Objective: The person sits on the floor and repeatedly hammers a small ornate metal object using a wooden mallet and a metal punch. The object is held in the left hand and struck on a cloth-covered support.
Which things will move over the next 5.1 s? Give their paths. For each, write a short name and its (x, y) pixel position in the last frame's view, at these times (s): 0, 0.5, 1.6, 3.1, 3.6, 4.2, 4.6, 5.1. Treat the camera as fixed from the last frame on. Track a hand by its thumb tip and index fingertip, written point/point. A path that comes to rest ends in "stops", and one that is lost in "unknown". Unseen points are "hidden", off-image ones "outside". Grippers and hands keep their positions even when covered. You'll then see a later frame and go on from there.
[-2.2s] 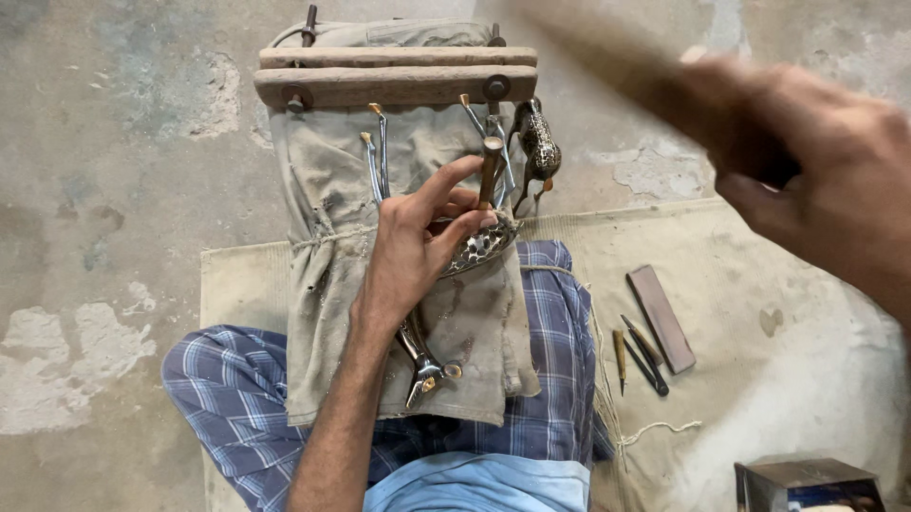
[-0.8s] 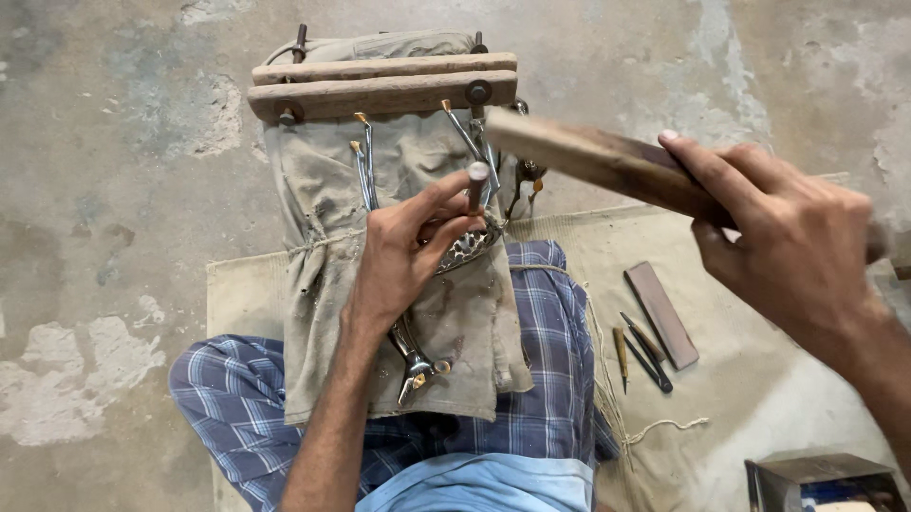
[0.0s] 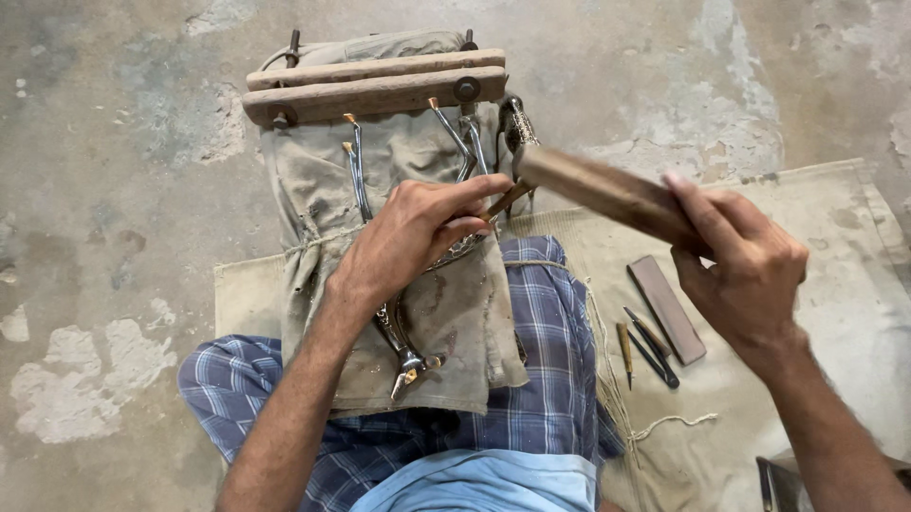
flat wooden mallet stick: (655, 213) (658, 215) (616, 272) (658, 222) (654, 215) (635, 220) (661, 225) (632, 230)
left hand: (487, 232)/(514, 178) (488, 229)/(512, 175) (492, 214)/(515, 175) (495, 224)/(520, 185) (493, 223)/(518, 185) (494, 223)/(521, 185) (493, 225)/(519, 188) (494, 228)/(526, 193)
right hand: (675, 229)/(685, 176) (679, 233)/(685, 184) (565, 330)/(575, 319) (626, 263)/(657, 207) (624, 264)/(652, 206) (624, 276)/(646, 221) (630, 268)/(653, 222) (620, 295)/(637, 237)

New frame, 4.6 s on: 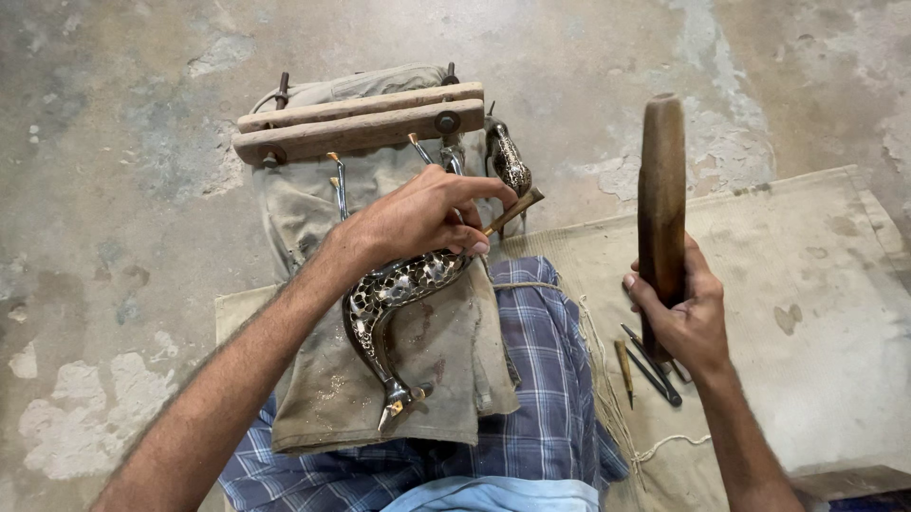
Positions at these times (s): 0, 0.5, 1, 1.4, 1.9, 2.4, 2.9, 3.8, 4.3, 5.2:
flat wooden mallet stick: (662, 230) (633, 236) (605, 261) (638, 269) (651, 269) (649, 255) (653, 250) (608, 267) (617, 282) (599, 295)
small metal punch: (512, 212) (514, 216) (515, 220) (516, 224) (516, 225) (516, 221) (519, 226) (517, 229) (519, 236) (516, 241)
left hand: (486, 242)/(511, 202) (486, 245)/(517, 207) (482, 248)/(515, 211) (482, 252)/(517, 216) (482, 252)/(513, 213) (482, 253)/(515, 213) (486, 253)/(517, 214) (485, 257)/(518, 220) (482, 261)/(521, 228) (473, 258)/(513, 235)
right hand: (632, 276)/(654, 227) (625, 303)/(637, 244) (614, 317)/(625, 256) (615, 316)/(635, 263) (620, 314)/(643, 267) (626, 304)/(648, 255) (633, 302)/(655, 255) (622, 326)/(628, 260) (613, 334)/(641, 280) (605, 349)/(624, 290)

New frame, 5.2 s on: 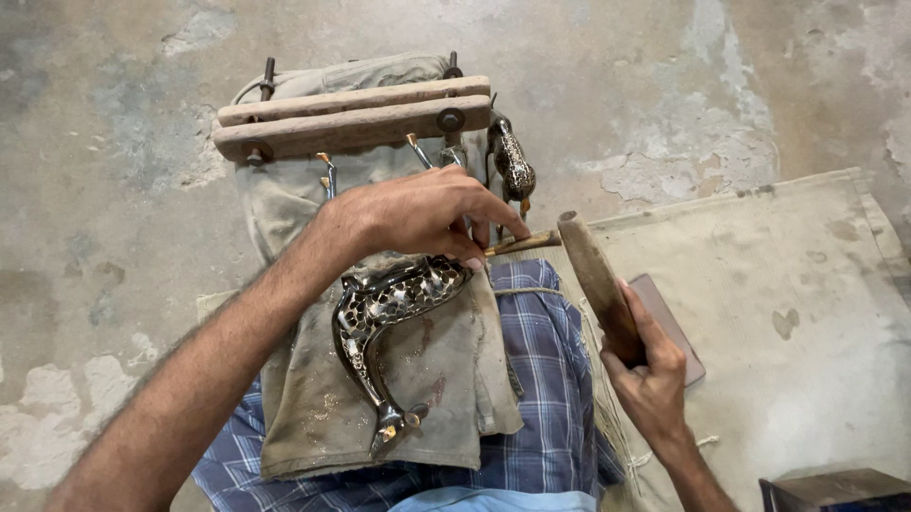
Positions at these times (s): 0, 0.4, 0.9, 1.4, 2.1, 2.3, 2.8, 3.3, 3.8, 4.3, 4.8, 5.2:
flat wooden mallet stick: (602, 294) (630, 270) (607, 267) (604, 273) (660, 267) (657, 271) (635, 262) (638, 266) (615, 270) (630, 269) (635, 272) (652, 280)
small metal punch: (522, 243) (522, 232) (519, 229) (517, 233) (522, 228) (521, 228) (520, 232) (522, 232) (521, 229) (524, 231) (524, 231) (457, 211)
left hand: (477, 261)/(519, 236) (484, 259)/(519, 220) (483, 258)/(516, 218) (480, 261)/(514, 220) (484, 261)/(519, 214) (484, 260)/(518, 215) (486, 266)/(521, 219) (491, 265)/(523, 216) (490, 264)/(524, 216) (490, 263)/(524, 217) (485, 260)/(526, 221) (432, 248)/(447, 201)
right hand: (606, 349)/(628, 290) (625, 332)/(652, 269) (619, 333)/(631, 264) (612, 335)/(625, 271) (614, 323)/(635, 279) (617, 322)/(638, 274) (613, 321)/(633, 280) (622, 319)/(640, 288) (632, 327)/(640, 282) (626, 329)/(630, 290) (629, 328)/(633, 292) (612, 343)/(635, 301)

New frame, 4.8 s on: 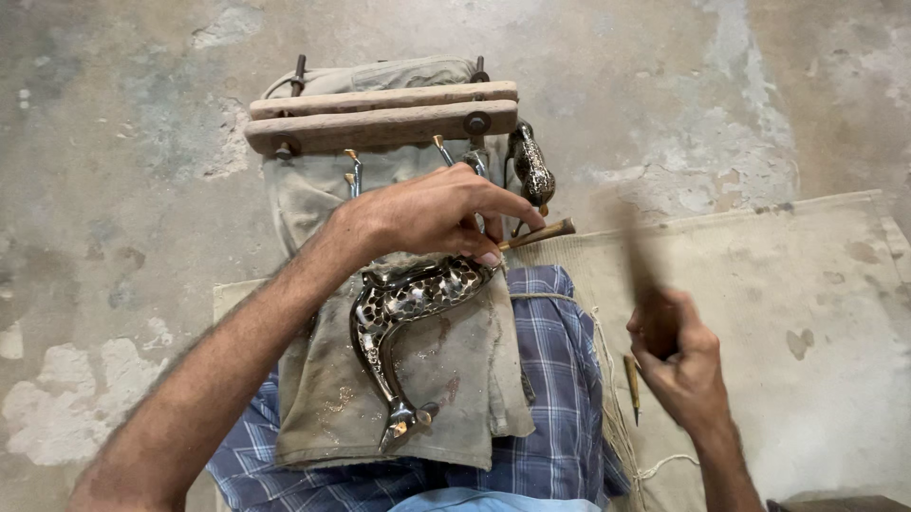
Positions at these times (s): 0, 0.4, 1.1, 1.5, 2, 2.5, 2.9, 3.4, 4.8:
flat wooden mallet stick: (645, 282) (662, 289) (610, 286) (578, 256) (551, 222) (513, 191) (558, 218) (540, 198) (576, 241)
small metal punch: (538, 235) (474, 212) (369, 283) (364, 280) (363, 276) (364, 273) (365, 273) (366, 273) (374, 280)
left hand: (498, 262)/(540, 225) (447, 247)/(465, 201) (390, 313)/(360, 265) (389, 311)/(353, 264) (389, 305)/(354, 261) (388, 304)/(352, 257) (389, 306)/(354, 260) stops
right hand: (637, 337)/(642, 301) (620, 350)/(644, 310) (590, 347)/(601, 278) (604, 296)/(573, 234) (576, 239)/(514, 195) (572, 239)/(513, 162) (584, 241)/(515, 195) (586, 235)/(529, 168) (601, 267)/(547, 218)

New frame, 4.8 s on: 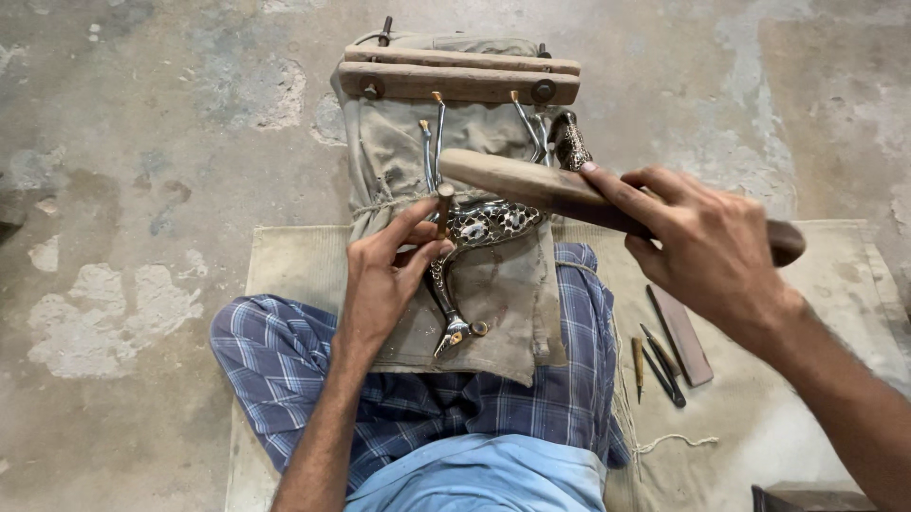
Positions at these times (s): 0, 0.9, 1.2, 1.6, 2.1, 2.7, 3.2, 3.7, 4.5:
flat wooden mallet stick: (615, 205) (622, 202) (612, 220) (615, 209) (619, 220) (615, 225) (616, 224) (607, 226) (612, 212)
small metal punch: (443, 213) (453, 221) (452, 213) (453, 214) (452, 218) (455, 215) stops
right hand: (629, 232)/(598, 179) (640, 239)/(614, 173) (627, 248)/(604, 200) (636, 246)/(619, 187) (636, 247)/(612, 202) (635, 263)/(610, 204) (636, 253)/(608, 203) (633, 255)/(615, 207) (631, 264)/(640, 198)

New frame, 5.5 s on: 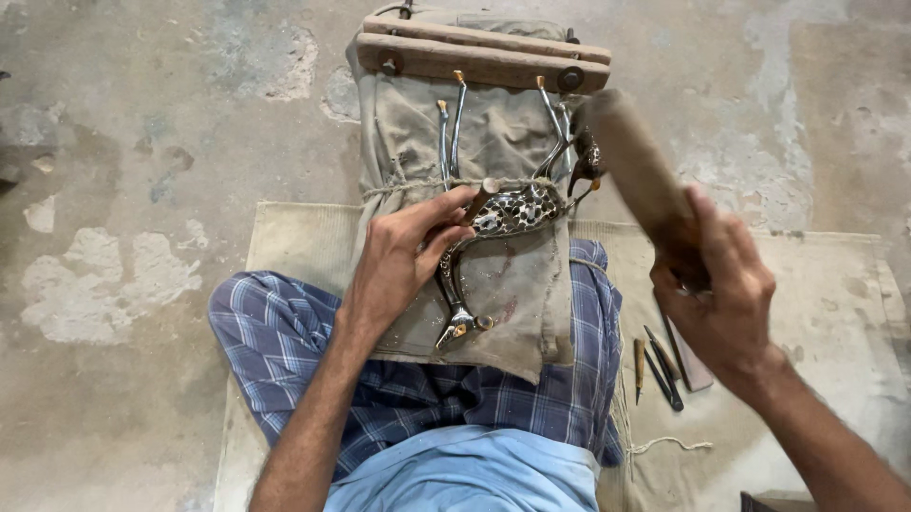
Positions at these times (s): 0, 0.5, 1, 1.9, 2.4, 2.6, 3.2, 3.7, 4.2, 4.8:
flat wooden mallet stick: (655, 199) (643, 228) (647, 211) (637, 217) (632, 204) (632, 216) (632, 220) (630, 231) (655, 205) (649, 222)
left hand: (464, 235)/(470, 191) (467, 231)/(466, 179) (467, 230)/(468, 179) (468, 235)/(471, 184) (466, 236)/(472, 184) (466, 236)/(472, 184) (466, 235)/(477, 184) (466, 233)/(476, 182) (463, 228)/(469, 176) (465, 219)/(469, 172)
right hand: (666, 253)/(696, 190) (647, 253)/(631, 202) (657, 238)/(648, 189) (661, 245)/(656, 194) (661, 246)/(677, 183) (665, 251)/(661, 197) (655, 262)/(651, 208) (648, 261)/(638, 209) (662, 242)/(651, 180) (652, 237)/(619, 193)

